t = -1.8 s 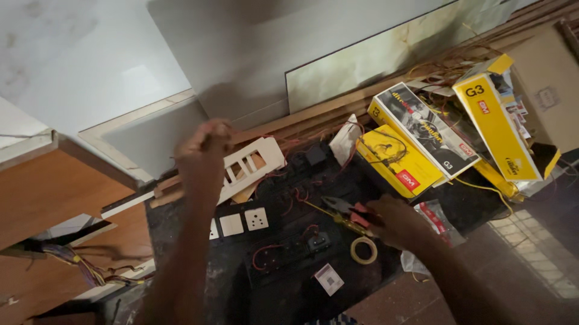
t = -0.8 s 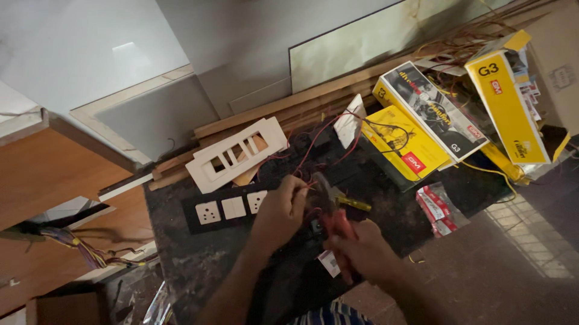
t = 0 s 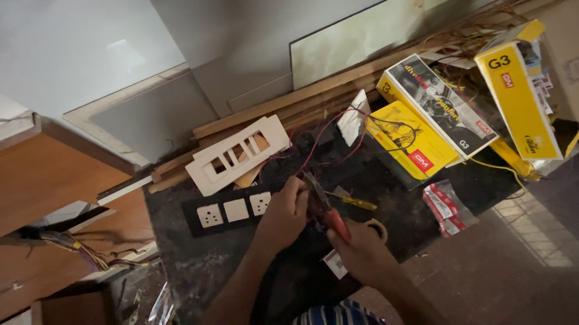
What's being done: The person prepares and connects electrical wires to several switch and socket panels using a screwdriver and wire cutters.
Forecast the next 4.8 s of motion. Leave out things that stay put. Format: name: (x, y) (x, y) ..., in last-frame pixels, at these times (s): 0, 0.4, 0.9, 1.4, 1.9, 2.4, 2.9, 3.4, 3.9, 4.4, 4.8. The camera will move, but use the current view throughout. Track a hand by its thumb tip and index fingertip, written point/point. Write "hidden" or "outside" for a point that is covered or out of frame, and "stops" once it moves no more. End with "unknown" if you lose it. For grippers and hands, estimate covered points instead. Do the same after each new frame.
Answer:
red-handled pliers: (329, 214) (330, 211) (333, 196) (325, 196) (328, 200) (363, 182) (368, 181) stops
yellow screwdriver: (353, 201) (353, 201) (353, 201) (353, 201) (353, 201) (353, 201) (334, 198) (315, 206) (265, 256) (254, 279) hidden
long red wire: (320, 137) (318, 139) (321, 137) (320, 138) (319, 138) (318, 148) (315, 151) (317, 153) (314, 154) (310, 160) (306, 160)
left hand: (307, 189)/(306, 186) (302, 188)/(301, 187) (311, 185)/(309, 187) (320, 190)/(289, 195) (309, 174)/(286, 194) (302, 201)/(300, 198) (298, 218)/(297, 211) (295, 212)/(294, 210) (294, 218)/(296, 215) (294, 219)/(295, 218) (289, 219)/(291, 217)
right hand: (331, 234)/(329, 233) (330, 230)/(333, 226) (334, 211)/(339, 206) (326, 216)/(335, 214) (326, 196)/(323, 209) (360, 198)/(376, 181) (355, 208)/(346, 197) (322, 217)/(335, 214) (311, 228)/(310, 224) (316, 236)/(312, 232) (308, 228)/(315, 220)

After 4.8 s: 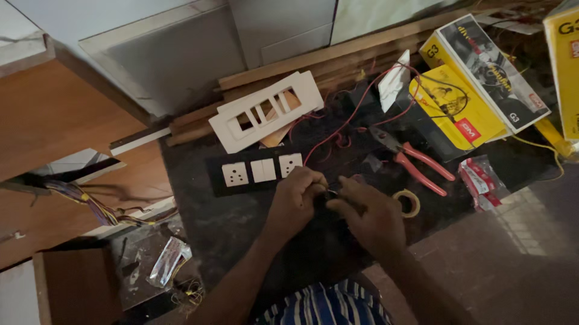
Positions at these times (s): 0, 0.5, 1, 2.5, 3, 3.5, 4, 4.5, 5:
yellow screwdriver: hidden hidden hidden (302, 181) (311, 176) (318, 195) (306, 191) hidden hidden
long red wire: (346, 124) (343, 124) (343, 123) (344, 130) (347, 132) (345, 129) (350, 127) (354, 115) (358, 113)
left hand: (319, 186)/(322, 184) (320, 188)/(320, 187) (320, 189)/(321, 185) (313, 202)/(310, 199) (314, 206)/(313, 201) (312, 199)/(309, 195) stops
right hand: (339, 197)/(346, 190) (338, 196)/(343, 197) (334, 192)/(334, 188) (330, 200)/(333, 190) (340, 198)/(341, 187) (375, 203)/(381, 191) (355, 188)/(361, 180) (340, 185)/(341, 175) (330, 184)/(336, 173)

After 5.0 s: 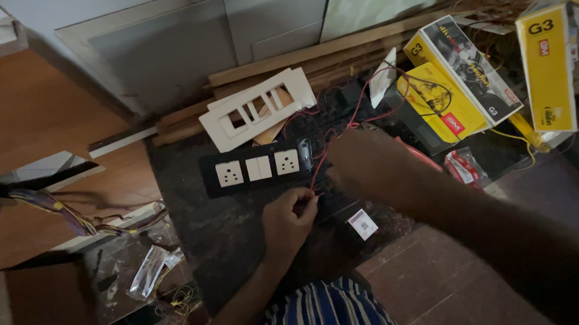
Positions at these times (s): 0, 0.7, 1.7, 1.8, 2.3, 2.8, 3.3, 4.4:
right hand: (333, 180)/(338, 169) (337, 186)/(340, 171) (342, 180)/(326, 165) (345, 177)/(332, 166) (346, 185)/(354, 177) (346, 185)/(349, 179) (338, 183)/(335, 172) (347, 183)/(340, 175)

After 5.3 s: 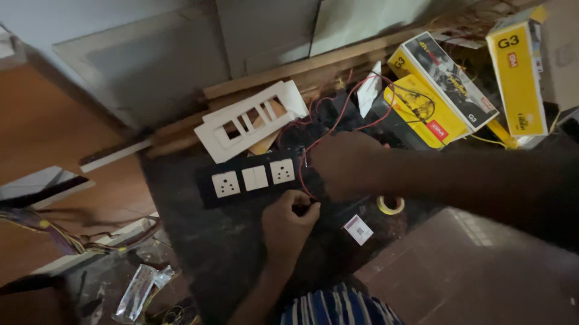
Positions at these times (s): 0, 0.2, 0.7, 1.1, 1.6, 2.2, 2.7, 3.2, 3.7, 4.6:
red-handled pliers: (404, 153) (404, 153) (404, 153) (404, 153) (404, 153) (404, 153) (404, 153) (418, 145) (416, 145) (422, 189)
yellow screwdriver: hidden hidden hidden hidden hidden hidden (374, 158) (378, 183) stops
long red wire: (341, 116) (338, 117) (339, 117) (340, 120) (339, 118) (342, 115) (340, 119) (348, 118) (353, 119) (369, 123)
left hand: (317, 204)/(304, 201) (315, 203)/(303, 200) (316, 203)/(304, 198) (311, 201)/(302, 201) (308, 200)/(301, 201) (310, 200)/(303, 199) (308, 201)/(301, 200) (312, 205)/(302, 197) (313, 177)/(313, 175) (332, 177)/(331, 172)
right hand: (336, 190)/(338, 178) (340, 191)/(342, 187) (347, 188)/(346, 183) (342, 198)/(343, 188) (339, 204)/(343, 198) (335, 201)/(336, 196) (390, 167)/(385, 164) (387, 183)/(384, 169) (397, 177)/(399, 155) (373, 211)/(369, 225)

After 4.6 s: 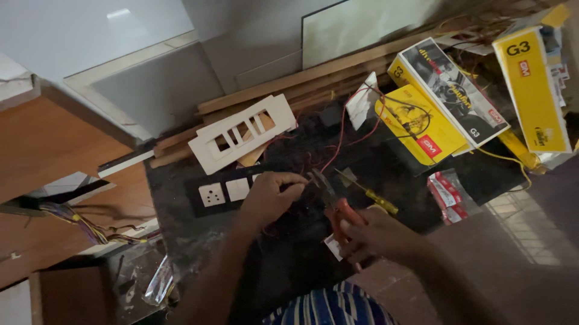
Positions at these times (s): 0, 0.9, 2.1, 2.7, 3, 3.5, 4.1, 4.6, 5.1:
red-handled pliers: (338, 213) (346, 210) (340, 209) (339, 211) (340, 211) (341, 216) (343, 214) (339, 212) (361, 211)
short red wire piece: hidden hidden hidden hidden hidden (312, 189) (311, 181) (313, 185) (282, 209)
left hand: (301, 189)/(305, 183) (308, 184)/(302, 180) (296, 184)/(307, 176) (299, 186)/(309, 181) (300, 185)/(309, 180) (300, 196)/(314, 191) (299, 187)/(307, 183) (305, 187)/(314, 184) (288, 170)/(274, 151)
right hand: (343, 223)/(341, 236) (340, 222)/(346, 233) (339, 219)/(340, 232) (334, 220)/(338, 234) (328, 222)/(342, 239) (329, 235)/(340, 246) (343, 230)/(342, 239) (336, 230)/(337, 237) (357, 226)/(352, 236)

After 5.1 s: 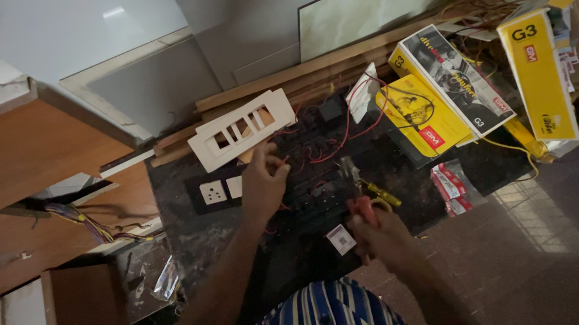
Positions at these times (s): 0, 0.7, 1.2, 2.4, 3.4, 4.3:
red-handled pliers: (359, 206) (362, 211) (359, 212) (356, 204) (360, 203) (341, 195)
long red wire: (347, 130) (347, 118) (331, 100) (346, 108) (347, 116) (340, 127)
left hand: (286, 165)/(273, 145) (321, 154)/(320, 154) (254, 109)/(258, 116) (332, 175)/(333, 167) (340, 179)/(333, 181) (317, 173)/(315, 175)
right hand: (358, 219)/(353, 229) (363, 223)/(356, 234) (360, 222)/(351, 235) (351, 219)/(351, 219) (354, 219)/(358, 213) (342, 216)/(344, 217)

